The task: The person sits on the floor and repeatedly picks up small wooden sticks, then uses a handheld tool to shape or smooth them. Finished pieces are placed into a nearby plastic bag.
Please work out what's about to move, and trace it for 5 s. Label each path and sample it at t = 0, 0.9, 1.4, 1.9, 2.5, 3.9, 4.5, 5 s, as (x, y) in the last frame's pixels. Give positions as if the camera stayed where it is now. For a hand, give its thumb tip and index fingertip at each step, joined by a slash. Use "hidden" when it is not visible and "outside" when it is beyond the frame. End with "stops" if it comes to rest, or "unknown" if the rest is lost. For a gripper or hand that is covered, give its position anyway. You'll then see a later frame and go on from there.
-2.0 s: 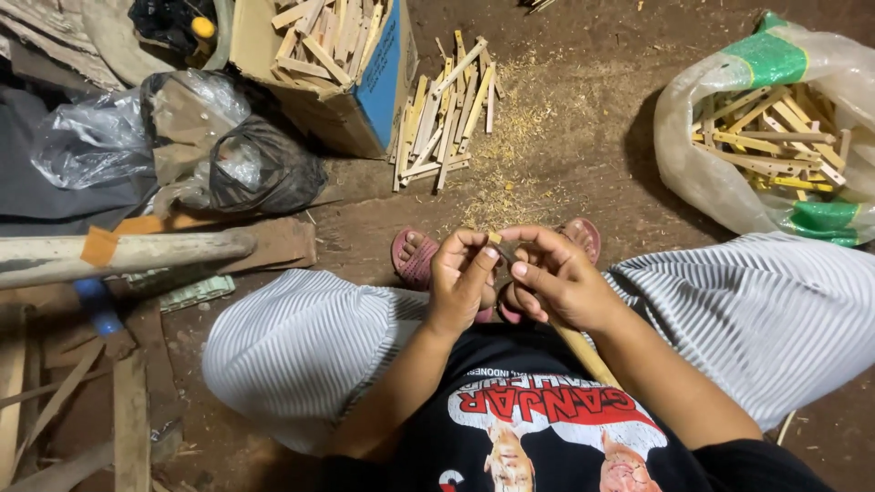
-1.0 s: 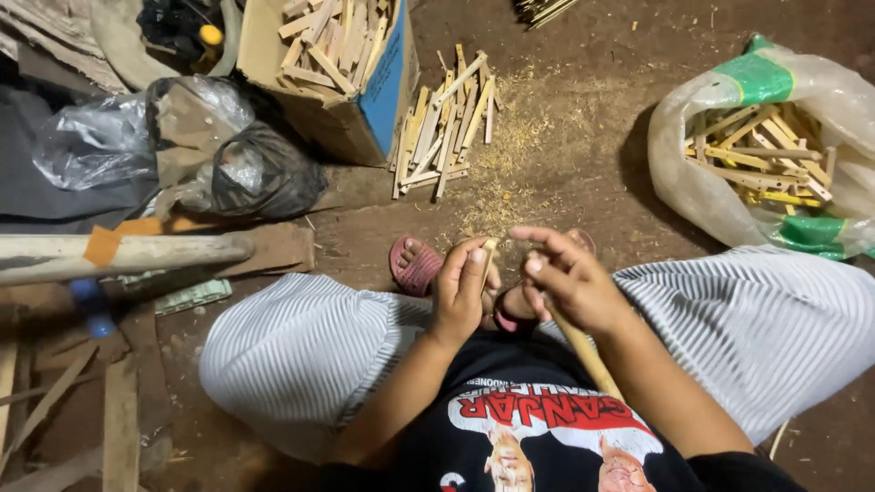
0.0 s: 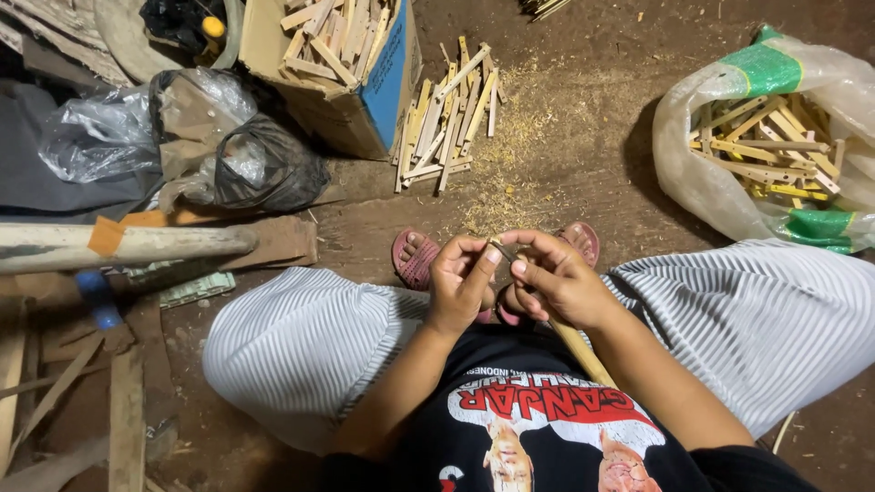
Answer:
carving knife with long wooden handle: (562, 329) (563, 335) (584, 316) (584, 311) (569, 316) (838, 265) (568, 325) (565, 341)
small flat wooden stick: (494, 250) (488, 248) (491, 257) (489, 264) (484, 296) hidden hidden hidden
small flat wooden stick: hidden hidden hidden hidden hidden (438, 118) (493, 279) (487, 253)
left hand: (493, 252)/(488, 248) (485, 249)/(495, 250) (491, 258)/(491, 256) (484, 263)/(494, 270) (487, 243)/(506, 246) (440, 147)/(435, 147) (491, 244)/(483, 216) (490, 256)/(491, 243)
right hand: (517, 266)/(502, 240) (509, 270)/(491, 238) (545, 245)/(533, 207) (544, 241)/(530, 218) (518, 259)/(510, 233) (859, 139)/(868, 106) (517, 255)/(508, 220) (507, 272)/(494, 241)

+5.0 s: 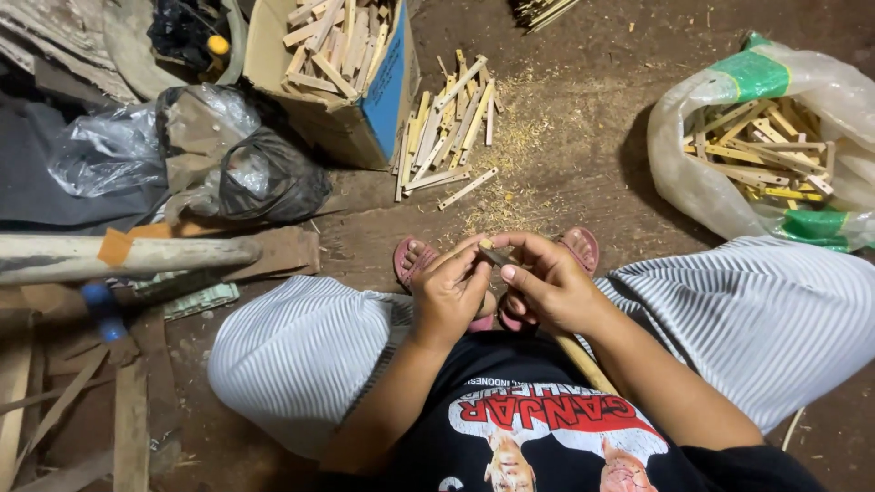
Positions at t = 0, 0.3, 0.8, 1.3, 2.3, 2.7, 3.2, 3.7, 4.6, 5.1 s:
carving knife with long wooden handle: (563, 339) (568, 332) (563, 336) (571, 321) (573, 318) (561, 335) (569, 325) (572, 305) (570, 327) (576, 328)
small flat wooden stick: (485, 254) (490, 251) (483, 246) (499, 271) (501, 265) (490, 255) (490, 284) (487, 246) (508, 242) (507, 241)
left hand: (488, 257)/(489, 244) (496, 254)/(491, 242) (479, 252)/(484, 246) (503, 272)/(501, 270) (504, 265)/(503, 267) (485, 254)/(487, 250) (491, 269)/(493, 274) (437, 239)/(451, 222) (507, 254)/(504, 229) (506, 252)/(502, 231)
right hand: (505, 273)/(492, 243) (516, 263)/(498, 237) (514, 271)/(499, 234) (523, 252)/(508, 225) (530, 248)/(517, 224) (510, 278)/(494, 241) (519, 259)/(505, 234) (531, 246)/(518, 232) (525, 258)/(515, 225) (530, 260)/(519, 224)

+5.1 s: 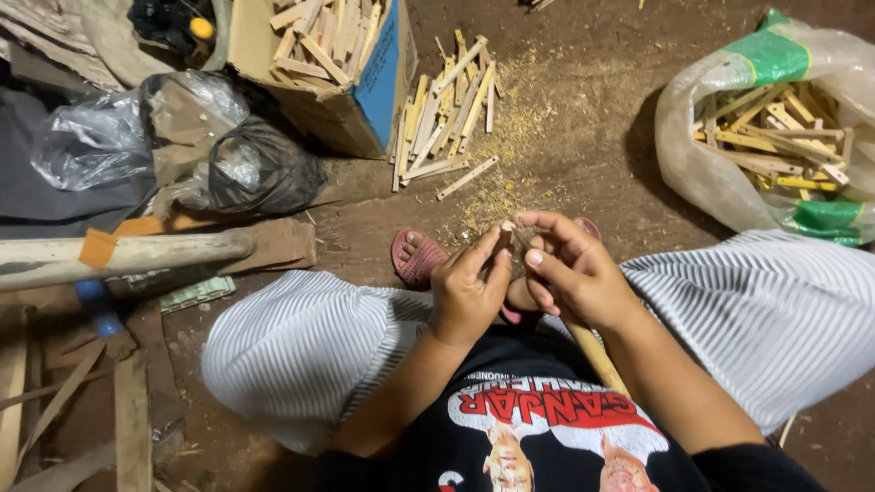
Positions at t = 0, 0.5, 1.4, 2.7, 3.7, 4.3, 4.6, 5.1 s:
carving knife with long wooden handle: (577, 328) (572, 316) (582, 297) (559, 331) (569, 310) (557, 317) (552, 311) (794, 255)
small flat wooden stick: (505, 238) (493, 240) (494, 261) (491, 248) (493, 255) (474, 289) (477, 278) (770, 97)
left hand: (504, 250)/(499, 227) (491, 245)/(493, 233) (497, 260)/(495, 258) (491, 253)/(486, 246) (480, 248)/(499, 255) (475, 252)/(479, 240) (491, 250)/(485, 244) (476, 202)/(473, 192)
right hand: (529, 257)/(517, 219) (530, 248)/(515, 215) (545, 224)/(532, 199) (510, 267)/(493, 233) (529, 245)/(515, 219) (514, 259)/(500, 220) (508, 257)/(495, 234) (834, 100)/(841, 90)

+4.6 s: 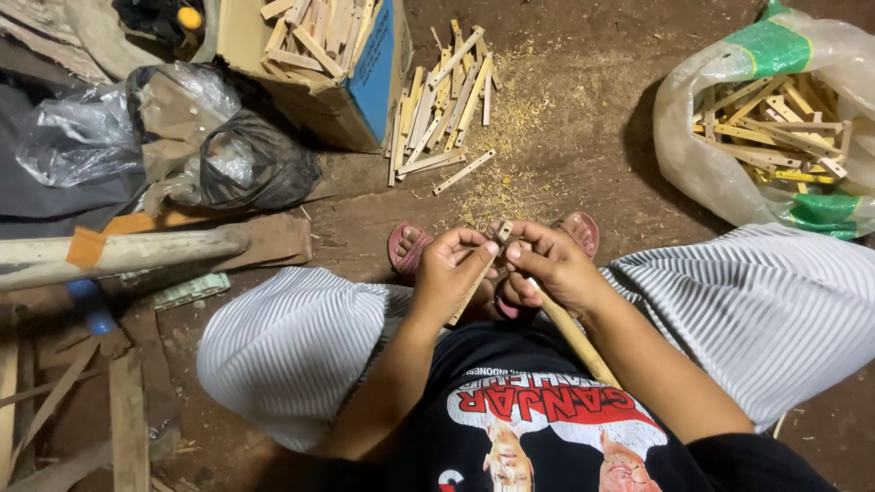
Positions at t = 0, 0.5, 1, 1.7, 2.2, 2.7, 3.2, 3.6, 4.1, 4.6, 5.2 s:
carving knife with long wooden handle: (554, 309) (800, 256) (795, 232) (617, 292) (574, 317) (571, 326) (593, 293) (548, 311) (550, 315) (570, 302) (562, 297)
small flat wooden stick: (479, 275) (780, 95) hidden hidden hidden hidden hidden hidden hidden hidden hidden
small flat wooden stick: (463, 171) (463, 171) (462, 170) (534, 212) (490, 238) (489, 239) (473, 246) (474, 225) (484, 228) (488, 241) (489, 224)
left hand: (493, 247)/(487, 240) (478, 198)/(475, 188) (457, 179)/(466, 176) (541, 232)/(538, 203) (497, 252)/(498, 240) (490, 254)/(488, 242) (486, 242)/(492, 235) (475, 229)/(473, 224) (483, 231)/(473, 227) (491, 245)/(487, 240) (485, 227)/(492, 221)
right hand: (511, 254)/(497, 231) (845, 99)/(853, 90) (873, 104)/outside (563, 221)/(553, 179) (522, 245)/(499, 215) (513, 257)/(495, 217) (554, 210)/(544, 169) (497, 247)/(481, 211) (502, 254)/(487, 217) (523, 227)/(507, 206) (522, 227)/(507, 198)

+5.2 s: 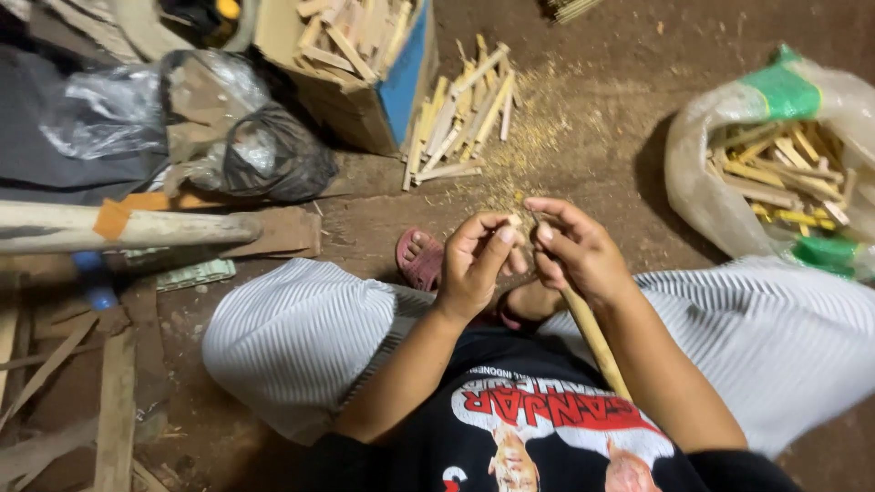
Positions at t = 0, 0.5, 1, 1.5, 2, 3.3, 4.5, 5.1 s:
carving knife with long wooden handle: (577, 305) (572, 309) (575, 312) (595, 300) (610, 287) (582, 307) (601, 305) (574, 314)
small flat wooden stick: (514, 227) (511, 225) (510, 218) (522, 248) (529, 238) (518, 225) (521, 238) (514, 225)
left hand: (510, 230)/(516, 225) (510, 227)/(508, 225) (499, 215)/(513, 212) (510, 227)/(530, 251) (499, 239)/(527, 216) (524, 232)/(518, 215) (526, 240)/(524, 237) (511, 229)/(510, 228)
right hand: (543, 234)/(531, 205) (532, 247)/(521, 215) (534, 244)/(525, 203) (563, 219)/(557, 194) (575, 202)/(572, 187) (543, 237)/(531, 211) (568, 224)/(556, 198) (535, 250)/(523, 216)

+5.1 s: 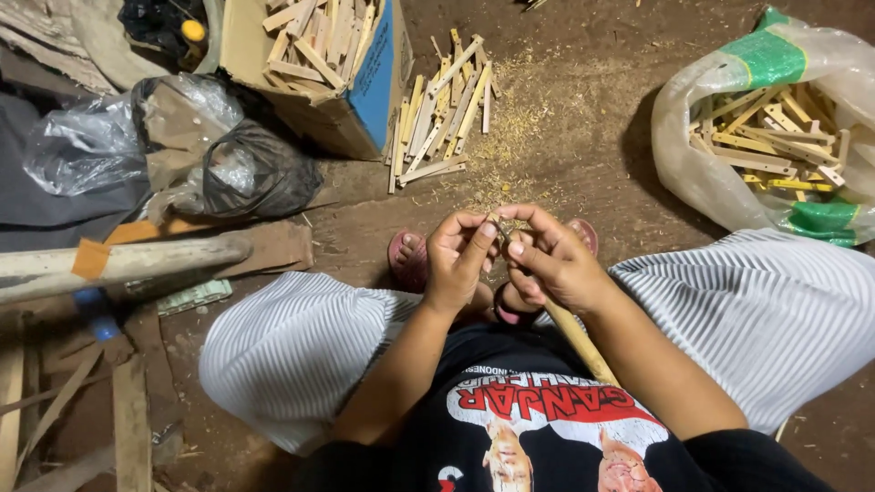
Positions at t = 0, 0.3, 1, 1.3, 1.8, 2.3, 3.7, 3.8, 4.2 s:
carving knife with long wooden handle: (556, 310) (557, 308) (558, 309) (561, 309) (566, 308) (576, 297) (669, 279) (628, 287) (551, 322)
small flat wooden stick: (491, 224) (488, 225) (491, 222) (491, 224) (497, 233) (489, 256) hidden hidden hidden
small flat wooden stick: hidden hidden hidden hidden hidden hidden (485, 152) (506, 212) (463, 234)
left hand: (488, 228)/(488, 227) (488, 224)/(486, 226) (479, 222)/(494, 220) (479, 223)/(494, 226) (485, 222)/(500, 232) (500, 204)/(507, 207) (490, 158)/(489, 148) (499, 193)/(505, 175) (466, 247)/(462, 223)
right hand: (512, 249)/(498, 215) (510, 246)/(494, 218) (511, 247)/(499, 212) (511, 244)/(498, 213) (519, 244)/(503, 215) (527, 225)/(513, 199) (619, 167)/(617, 121) (574, 196)/(568, 148) (489, 251)/(473, 217)

